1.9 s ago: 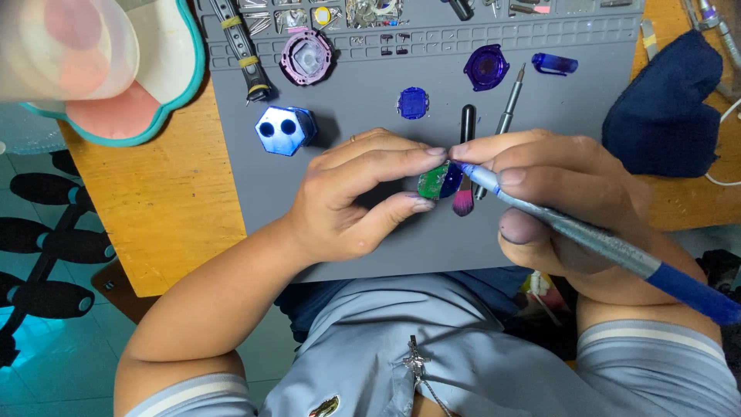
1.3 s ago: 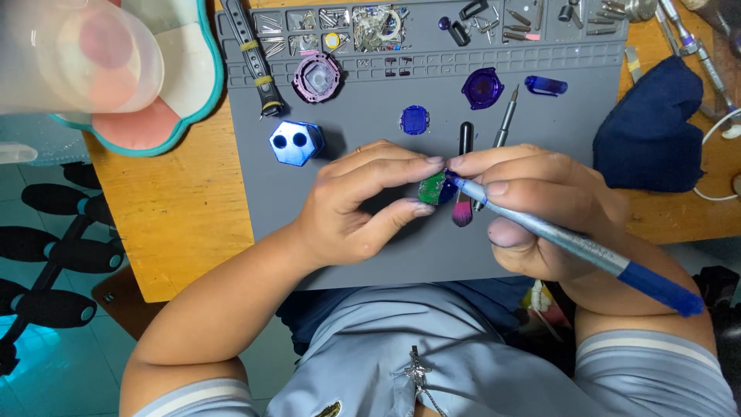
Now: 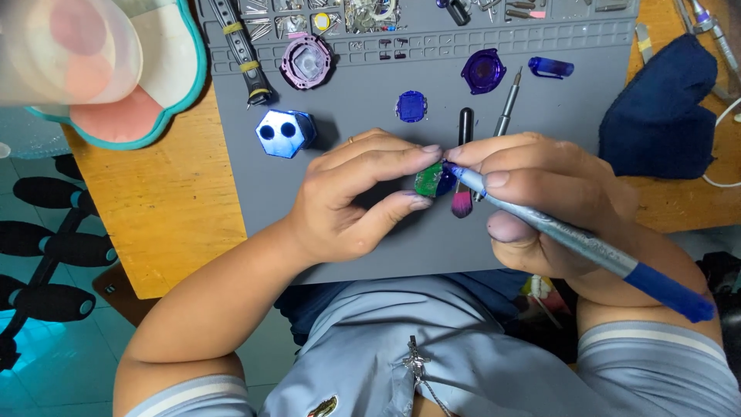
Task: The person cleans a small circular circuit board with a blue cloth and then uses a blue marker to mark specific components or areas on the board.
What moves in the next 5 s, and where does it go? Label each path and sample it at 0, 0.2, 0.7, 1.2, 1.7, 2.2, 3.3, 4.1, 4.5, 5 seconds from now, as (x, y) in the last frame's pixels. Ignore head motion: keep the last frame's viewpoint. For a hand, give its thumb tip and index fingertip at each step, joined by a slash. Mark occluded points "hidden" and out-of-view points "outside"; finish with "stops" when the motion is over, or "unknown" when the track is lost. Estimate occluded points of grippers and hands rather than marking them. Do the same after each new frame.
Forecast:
blue and silver marker: (574, 240) (575, 236) (579, 238) (580, 241) (573, 246) (572, 247) (539, 179) (508, 196) (505, 195) (522, 182)
left hand: (425, 196)/(430, 155) (424, 195)/(429, 158) (425, 194)/(432, 156) (424, 195)/(431, 157) (423, 193)/(431, 155) (426, 196)/(430, 156) (419, 195)/(421, 155) (420, 201)/(416, 152) stops
right hand: (503, 218)/(499, 182) (501, 218)/(501, 181) (501, 219)/(501, 181) (497, 230)/(497, 188) (493, 236)/(488, 194) (489, 251)/(481, 204) (479, 200)/(508, 179) (454, 200)/(478, 186) (449, 199)/(473, 183) (465, 197)/(499, 168)

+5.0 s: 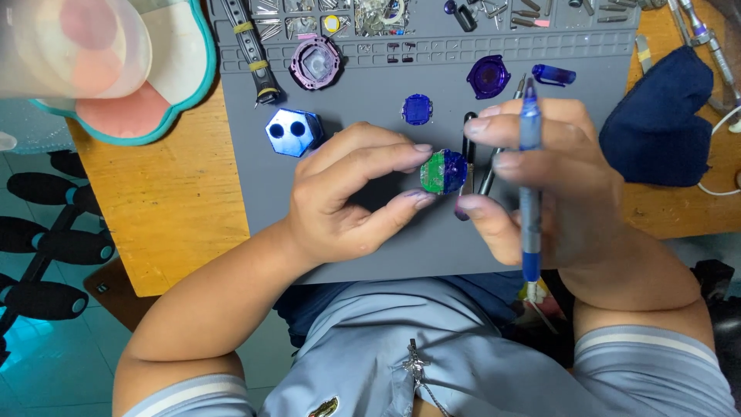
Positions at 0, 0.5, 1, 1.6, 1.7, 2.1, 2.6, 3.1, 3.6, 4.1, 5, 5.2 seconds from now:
blue and silver marker: (530, 181) (607, 224) (585, 235) (584, 237) (585, 235) (584, 236) (582, 238) (587, 240) (580, 244) stops
left hand: (425, 194)/(422, 153) (435, 196)/(432, 163) (435, 195)/(435, 165) (436, 195)/(435, 164) (436, 195)/(435, 164) (435, 196)/(435, 166) (433, 193)/(433, 164) stops
right hand: (473, 195)/(509, 166) (536, 212)/(527, 172) (501, 217)/(506, 182) (498, 221)/(500, 185) (499, 218)/(503, 183) (498, 216)/(500, 184) (496, 224)/(495, 186) (503, 224)/(504, 189) (494, 228)/(497, 197) (495, 230)/(498, 194) (493, 236)/(493, 201) (489, 240)/(492, 203)

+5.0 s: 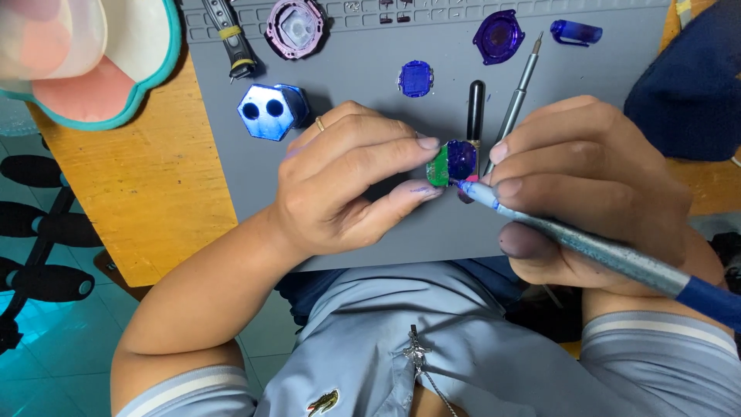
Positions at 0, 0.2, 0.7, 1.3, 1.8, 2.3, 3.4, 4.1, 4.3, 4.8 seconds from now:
blue and silver marker: (607, 254) (608, 254) (601, 252) (604, 251) (609, 254) (616, 241) (605, 249) (601, 241) (603, 243) (600, 248)
right hand: (501, 239)/(503, 196) (497, 244)/(502, 198) (497, 240)/(502, 195) (501, 239)/(511, 185) (505, 237)/(511, 187) (510, 233)/(517, 177) (501, 233)/(510, 183) (497, 225)/(507, 172) (500, 225)/(507, 176) (493, 236)/(497, 186)

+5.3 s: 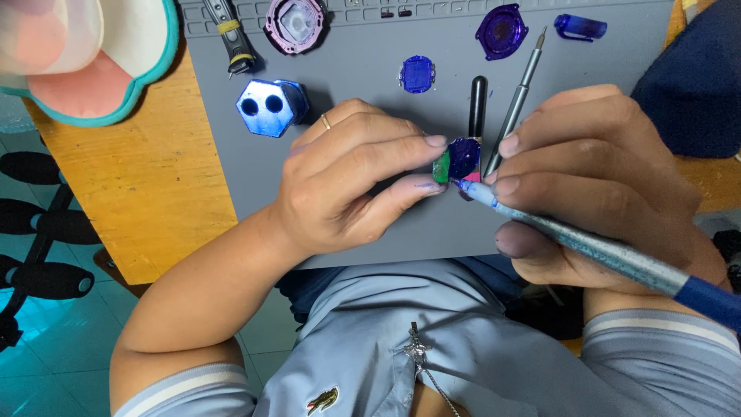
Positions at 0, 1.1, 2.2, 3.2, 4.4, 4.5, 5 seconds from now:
small round circuit board: (456, 160) (451, 156) (445, 226) (461, 161) (441, 143) stops
blue and silver marker: (607, 251) (623, 236) (524, 202) (548, 143) (652, 178) (639, 187) (614, 210)
left hand: (434, 177)/(435, 146) (429, 173)/(429, 137) (416, 220)/(444, 198) (430, 176)/(446, 132) (413, 158)/(422, 116) stops
right hand: (497, 237)/(501, 189) (533, 220)/(536, 181) (442, 215)/(470, 186) (428, 196)/(499, 144) (598, 179)/(592, 128) (580, 191)/(559, 130) (517, 187)/(528, 152)

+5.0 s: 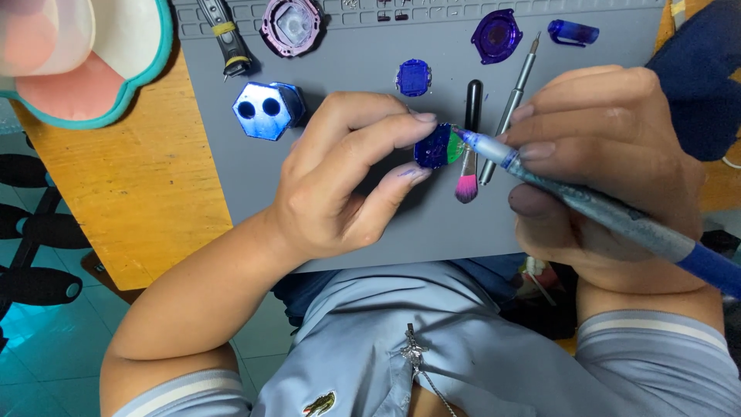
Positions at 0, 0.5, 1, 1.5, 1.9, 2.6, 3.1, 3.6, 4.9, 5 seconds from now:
right hand: (516, 193)/(527, 158) (515, 186)/(525, 155) (512, 194)/(522, 162) (513, 189)/(524, 154) (508, 203)/(513, 167) (508, 213)/(510, 179) (508, 216)/(511, 178) (517, 209)/(522, 176) (525, 208)/(531, 172) (528, 204)/(537, 169)

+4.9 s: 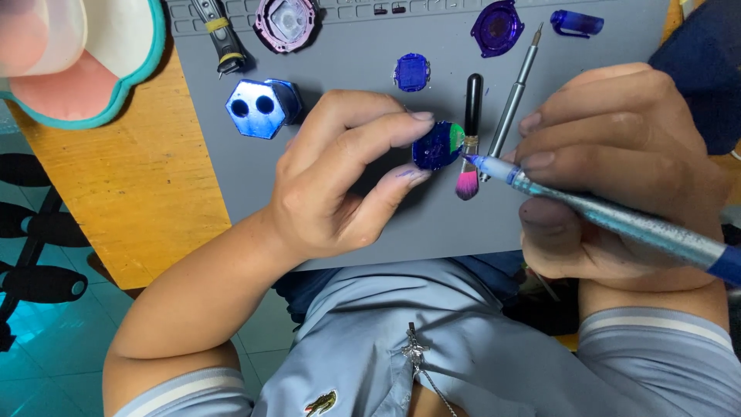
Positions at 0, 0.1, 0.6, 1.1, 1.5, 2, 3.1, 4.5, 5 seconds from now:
blue and silver marker: (623, 225) (622, 220) (631, 217) (616, 227) (618, 220) (615, 220) (628, 218) (623, 229) (640, 226)
right hand: (524, 206)/(531, 169) (527, 202)/(537, 165) (534, 204)/(536, 170) (515, 215)/(519, 168) (522, 204)/(532, 166) (520, 195)/(537, 159) (530, 196)/(539, 158) (524, 221)/(528, 171) (539, 211)/(543, 171)

